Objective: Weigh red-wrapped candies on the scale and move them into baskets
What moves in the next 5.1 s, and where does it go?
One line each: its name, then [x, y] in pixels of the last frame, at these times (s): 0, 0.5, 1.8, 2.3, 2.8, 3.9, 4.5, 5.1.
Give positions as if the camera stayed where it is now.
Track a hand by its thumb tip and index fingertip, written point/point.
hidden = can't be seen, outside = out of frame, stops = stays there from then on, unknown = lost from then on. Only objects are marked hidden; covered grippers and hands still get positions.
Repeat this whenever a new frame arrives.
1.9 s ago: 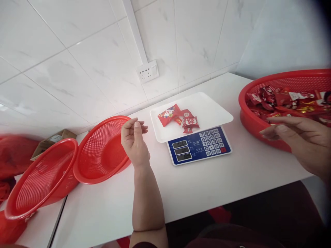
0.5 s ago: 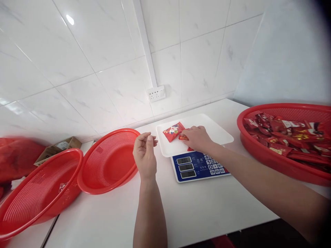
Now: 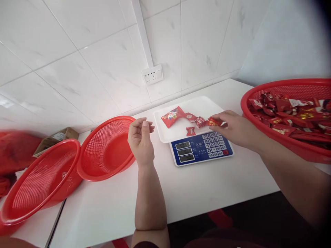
red candy packet with white logo: [201, 122] [201, 120] [193, 119] [193, 119] [193, 119] [193, 119] [220, 107] hidden
left hand: [145, 121]/[146, 120] [145, 121]/[146, 120] [151, 120]/[151, 119] [147, 120]/[148, 118] [156, 120]/[154, 118] [158, 121]/[157, 119] [155, 123]/[155, 119] [163, 121]/[159, 118]
right hand: [208, 125]/[208, 120] [199, 122]/[196, 116] unknown

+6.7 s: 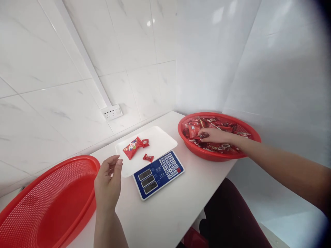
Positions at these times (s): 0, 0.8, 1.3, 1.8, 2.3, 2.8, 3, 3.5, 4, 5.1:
red candy packet with white logo: hidden hidden [151, 150] [151, 150] [151, 150] [151, 150] [150, 151] [159, 144] hidden hidden
small red and black candy packet: hidden hidden [156, 138] [162, 147] [146, 151] [142, 156] [139, 158] stops
left hand: [120, 160]/[118, 157] [122, 160]/[122, 157] [111, 163]/[112, 159] [105, 164]/[107, 160] [106, 163]/[107, 160] [114, 162]/[115, 159] [114, 162]/[114, 158] [114, 162]/[114, 159] [118, 160]/[115, 157] [120, 160]/[117, 158]

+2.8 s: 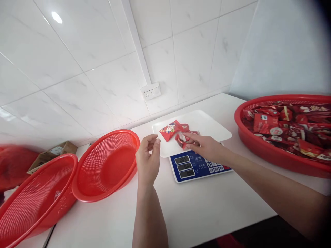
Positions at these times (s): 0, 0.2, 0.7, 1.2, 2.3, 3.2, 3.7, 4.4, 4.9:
red candy packet with white logo: [193, 134] [191, 136] [205, 130] hidden hidden hidden hidden hidden hidden
dark red sachet with white lettering: hidden hidden hidden hidden hidden [224, 128] [191, 135] stops
left hand: [158, 140]/[157, 136] [158, 140]/[157, 136] [158, 139]/[156, 136] [161, 139]/[156, 135] [163, 139]/[159, 136] [162, 140]/[161, 137] [151, 139]/[152, 137] [156, 138]/[155, 136] [179, 134]/[172, 125]
right hand: [189, 143]/[181, 134] [196, 135]/[191, 127] [206, 133]/[201, 127] [309, 126]/[297, 127] [311, 141]/[314, 140] [229, 127]/[223, 119] [234, 143]/[228, 136] [240, 157]/[238, 151] [244, 158]/[239, 152]

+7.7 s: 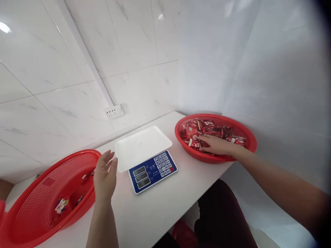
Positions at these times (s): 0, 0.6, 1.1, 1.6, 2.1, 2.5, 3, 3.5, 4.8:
dark red sachet with white lettering: hidden hidden [144, 145] [132, 155] stops
yellow and red snack packet: hidden [203, 134] [142, 138] [144, 140] [146, 147] stops
red patterned snack packet: hidden hidden hidden hidden [156, 138] [155, 143] [147, 151] [146, 156] [146, 154]
left hand: [116, 158]/[110, 151] [103, 162]/[102, 156] [93, 165]/[93, 160] [88, 166]/[90, 161] [85, 169]/[87, 163] [90, 169]/[93, 163] [78, 171]/[74, 163] [34, 196]/outside [41, 197]/[9, 192]
right hand: [200, 148]/[195, 138] [198, 124]/[197, 124] [142, 129]/[143, 130] [143, 137]/[143, 133] [154, 140]/[150, 138] [151, 144]/[151, 131] [146, 151]/[143, 143] [145, 158]/[142, 156] [162, 170]/[160, 167]

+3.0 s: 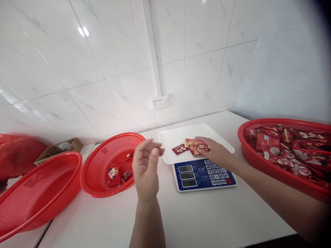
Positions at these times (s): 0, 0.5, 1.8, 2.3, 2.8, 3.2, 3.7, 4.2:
left hand: [151, 149]/[147, 140] [121, 160]/[98, 150] [123, 162]/[105, 149] [132, 159]/[103, 150] [144, 146]/[115, 133] [143, 151]/[124, 131] [178, 162]/[178, 143] [190, 173]/[190, 153]
right hand: [199, 148]/[194, 138] [195, 155]/[190, 152] [222, 177]/[216, 171] [221, 179]/[214, 174] [221, 180]/[213, 175] [224, 180]/[215, 172] [268, 166]/[255, 160] [320, 156]/[313, 153]

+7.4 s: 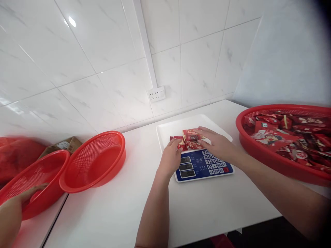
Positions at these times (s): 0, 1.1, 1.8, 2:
left hand: [180, 147]/[184, 140] [159, 136]/[158, 132] [169, 138]/[165, 133] [169, 137]/[166, 133]
right hand: [199, 138]/[192, 131] [221, 194]/[215, 191] [282, 151]/[272, 145] [286, 153]/[281, 131]

